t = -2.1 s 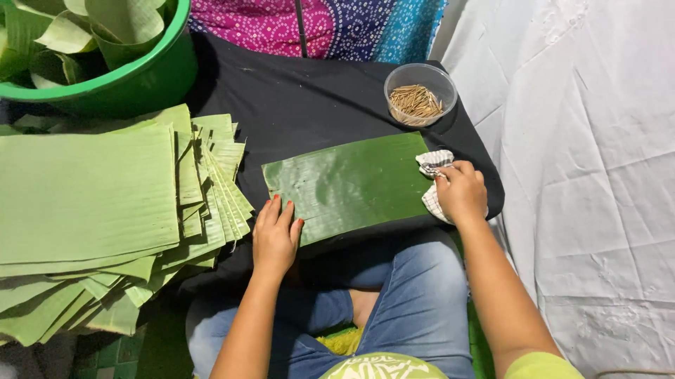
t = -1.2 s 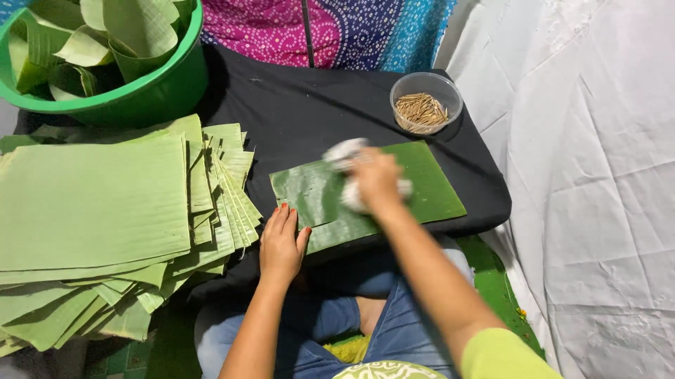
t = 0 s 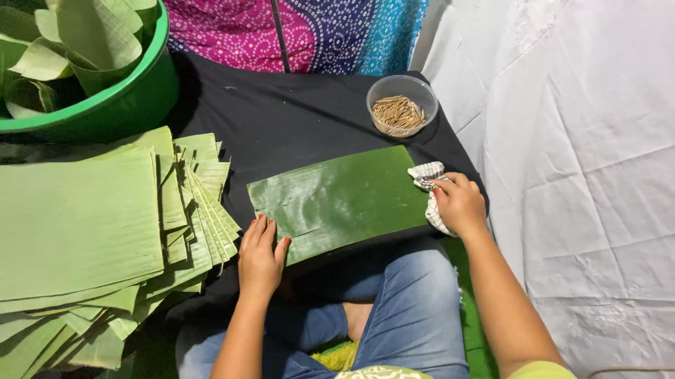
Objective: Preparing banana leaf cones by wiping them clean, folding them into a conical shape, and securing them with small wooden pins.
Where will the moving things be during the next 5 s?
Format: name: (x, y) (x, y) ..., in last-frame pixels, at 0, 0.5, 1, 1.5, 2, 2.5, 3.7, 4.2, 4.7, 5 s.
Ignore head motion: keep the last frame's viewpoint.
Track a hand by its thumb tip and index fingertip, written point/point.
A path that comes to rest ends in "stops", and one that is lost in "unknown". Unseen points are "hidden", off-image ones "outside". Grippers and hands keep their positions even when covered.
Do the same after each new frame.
green banana leaf sheet: (341, 203) (343, 204) (338, 206) (331, 209) (334, 213) (349, 224) (347, 203) (348, 209) (346, 202) (346, 210)
white checked cloth: (432, 193) (451, 185) (447, 215) stops
left hand: (289, 238)/(273, 221) (302, 246)/(291, 228) (314, 261)/(315, 226) (287, 240)/(293, 230) (296, 271)/(291, 237) (268, 210)/(265, 198) (303, 270)/(307, 270) (341, 245)/(337, 242) (333, 244)/(325, 232) (337, 246)/(311, 231)
right hand: (437, 191)/(433, 185) (447, 179)/(444, 168) (421, 193)/(419, 182) (423, 213)/(418, 189) (426, 229)/(416, 223) (439, 150)/(443, 146) (431, 172)/(435, 159) (436, 182)/(433, 171) (435, 181)/(435, 167) (431, 169)/(432, 158)

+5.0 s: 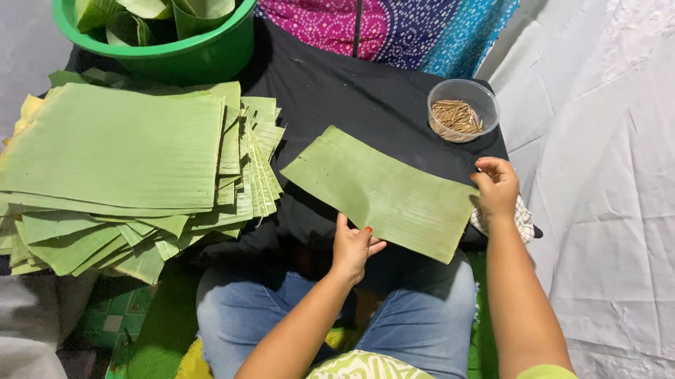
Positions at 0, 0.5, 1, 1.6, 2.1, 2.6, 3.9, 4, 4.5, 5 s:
green banana leaf sheet: (383, 197) (384, 221) (373, 234) (375, 225) (372, 200) (365, 195) (366, 203) (369, 203) (374, 198) (314, 179)
narrow banana leaf strip: hidden hidden hidden hidden hidden hidden hidden hidden (425, 193) (516, 188)
left hand: (368, 229)/(343, 210) (332, 259)/(346, 219) (315, 256)/(336, 221) (327, 238)/(321, 228) (325, 220)/(324, 214) (310, 218)/(316, 204) (324, 263)/(330, 238) (330, 267)/(334, 247) (330, 248)/(342, 245) (326, 238)/(334, 235)
right hand: (474, 176)/(478, 165) (405, 151)/(379, 190) (413, 167)/(390, 202) (401, 171)/(397, 165) (391, 160)/(393, 151) (402, 159)/(400, 155) (411, 153)/(401, 152) (407, 159)/(404, 159) (419, 160)/(415, 162) (557, 159)/(559, 163)

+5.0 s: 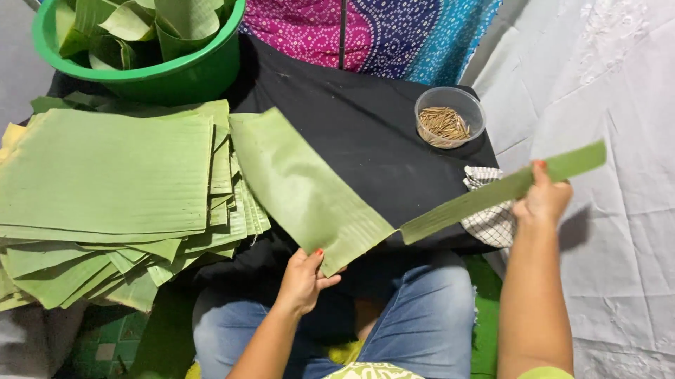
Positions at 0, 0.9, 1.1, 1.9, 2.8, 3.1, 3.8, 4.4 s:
green banana leaf sheet: (306, 193) (335, 173) (347, 184) (355, 223) (373, 207) (367, 226) (366, 220) (368, 247)
narrow banana leaf strip: (504, 191) (509, 286) stops
left hand: (320, 251)/(328, 248) (325, 256)/(333, 246) (311, 268)/(322, 241) (311, 267)/(299, 222) (346, 230)/(355, 182) (343, 263)/(360, 234) (358, 256)/(356, 216) (343, 297)/(383, 256)
right hand: (541, 161)/(544, 165) (501, 212)/(514, 196) (440, 152)/(392, 186) (378, 207)/(375, 198) (374, 231)/(372, 228) (386, 232)/(377, 225) (391, 203)/(390, 206) (394, 218)/(382, 226)

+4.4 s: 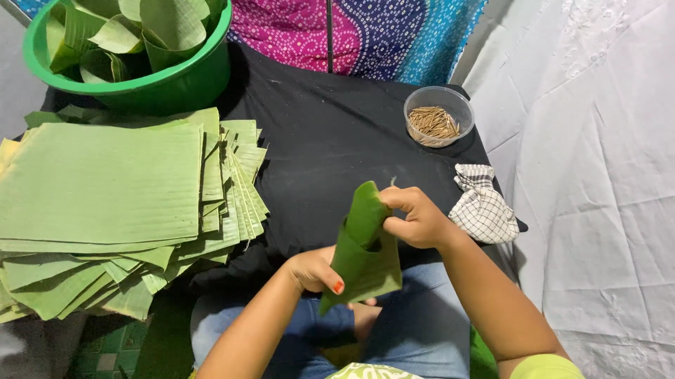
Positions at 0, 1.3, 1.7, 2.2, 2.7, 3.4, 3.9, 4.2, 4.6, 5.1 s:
green banana leaf sheet: (362, 247) (350, 222) (356, 240) (354, 235) (343, 227) (368, 180) (365, 154) (338, 151) (356, 146) (377, 133)
left hand: (339, 298)/(378, 256) (342, 282)/(366, 237) (342, 275)/(368, 239) (334, 272)/(366, 245) (330, 258)/(365, 240) (378, 228)/(345, 183) (358, 190)/(343, 166) (341, 185)/(329, 167) (354, 182)/(335, 160) (379, 161)/(365, 146)
right hand: (386, 218)/(374, 225) (392, 193)/(379, 172) (371, 203)/(360, 182) (372, 197)/(360, 181) (375, 253)/(364, 233) (381, 186)/(386, 187) (373, 161)/(391, 141) (451, 129)/(448, 124) (437, 125)/(431, 127) (429, 130)/(424, 131)

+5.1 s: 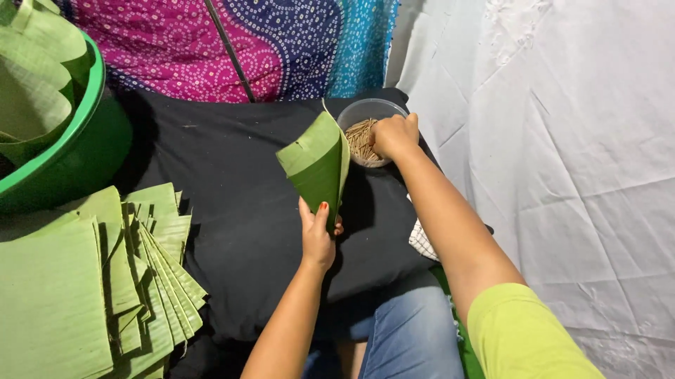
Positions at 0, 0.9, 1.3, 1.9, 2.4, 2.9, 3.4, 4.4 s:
green banana leaf sheet: (317, 168) (317, 168) (314, 168) (325, 167) (330, 171) (326, 171) (327, 172) (334, 173)
left hand: (324, 201)/(307, 183) (328, 207)/(307, 186) (322, 205)/(314, 186) (332, 211)/(317, 187) (330, 210)/(324, 188) (326, 216)/(306, 180) (332, 216)/(305, 183) (338, 221)/(311, 188)
right hand: (379, 145)/(375, 146) (334, 200)/(337, 202) (335, 207)/(336, 210) (329, 212)/(336, 214) (332, 214)/(337, 213) (330, 219)/(335, 217) (331, 209)/(333, 209) (343, 198)/(348, 196)

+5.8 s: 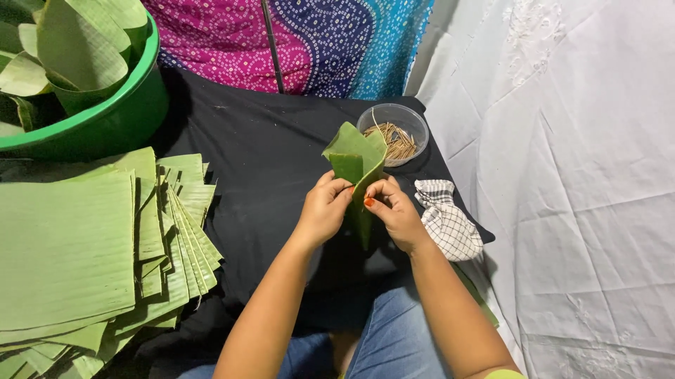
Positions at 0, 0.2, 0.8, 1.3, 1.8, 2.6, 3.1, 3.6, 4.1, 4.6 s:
left hand: (351, 192)/(359, 194) (357, 201)/(359, 197) (348, 197)/(350, 197) (350, 199)/(352, 199) (345, 198)/(347, 196) (345, 199)/(347, 199) (344, 198)/(346, 197) stops
right hand: (362, 202)/(368, 202) (361, 199)/(366, 200) (371, 187)/(375, 183) (366, 188)/(367, 190) (373, 189)/(381, 169) (366, 194)/(368, 195) (372, 189)/(369, 183) (368, 189)/(362, 189) stops

